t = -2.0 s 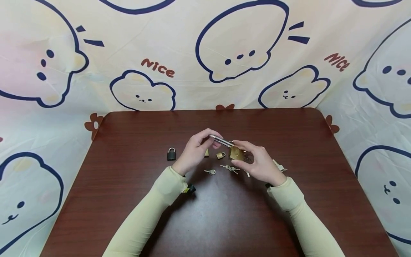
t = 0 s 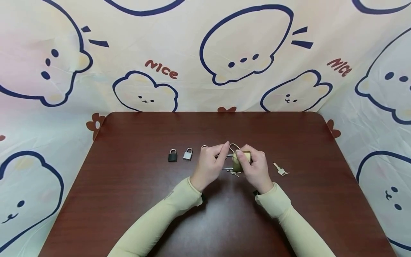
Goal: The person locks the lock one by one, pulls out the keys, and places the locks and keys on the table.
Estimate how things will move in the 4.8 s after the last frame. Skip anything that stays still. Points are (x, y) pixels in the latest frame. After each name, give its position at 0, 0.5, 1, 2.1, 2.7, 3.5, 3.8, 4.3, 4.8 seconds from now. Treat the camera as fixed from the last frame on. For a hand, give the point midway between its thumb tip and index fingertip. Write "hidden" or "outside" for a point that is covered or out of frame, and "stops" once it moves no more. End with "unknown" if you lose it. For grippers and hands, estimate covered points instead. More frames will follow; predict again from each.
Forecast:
large brass padlock with long shackle: (233, 162) (229, 162) (233, 159) (228, 154) (216, 153) (217, 154) (218, 156) (221, 158) (230, 159)
silver key on a ring: hidden hidden hidden (244, 152) (261, 150) (303, 162) (299, 169) stops
left hand: (219, 152) (217, 155) (235, 157) (229, 154) (218, 154) (217, 155) (219, 157) (222, 159) (231, 159)

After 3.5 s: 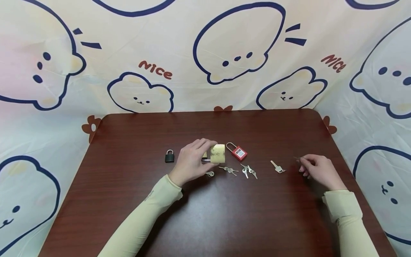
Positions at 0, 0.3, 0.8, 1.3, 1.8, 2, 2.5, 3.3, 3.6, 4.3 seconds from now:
large brass padlock with long shackle: (213, 153) (214, 155) (217, 157) (226, 159) (237, 151) (245, 147) (258, 143) (264, 147) stops
left hand: (213, 154) (215, 156) (218, 158) (227, 158) (228, 147) (228, 143) (237, 141) (245, 150) (245, 150) unknown
right hand: (294, 161) (292, 164) (273, 153) (230, 157) (241, 151) (249, 147) (262, 144) (266, 146) (266, 147) (264, 150)

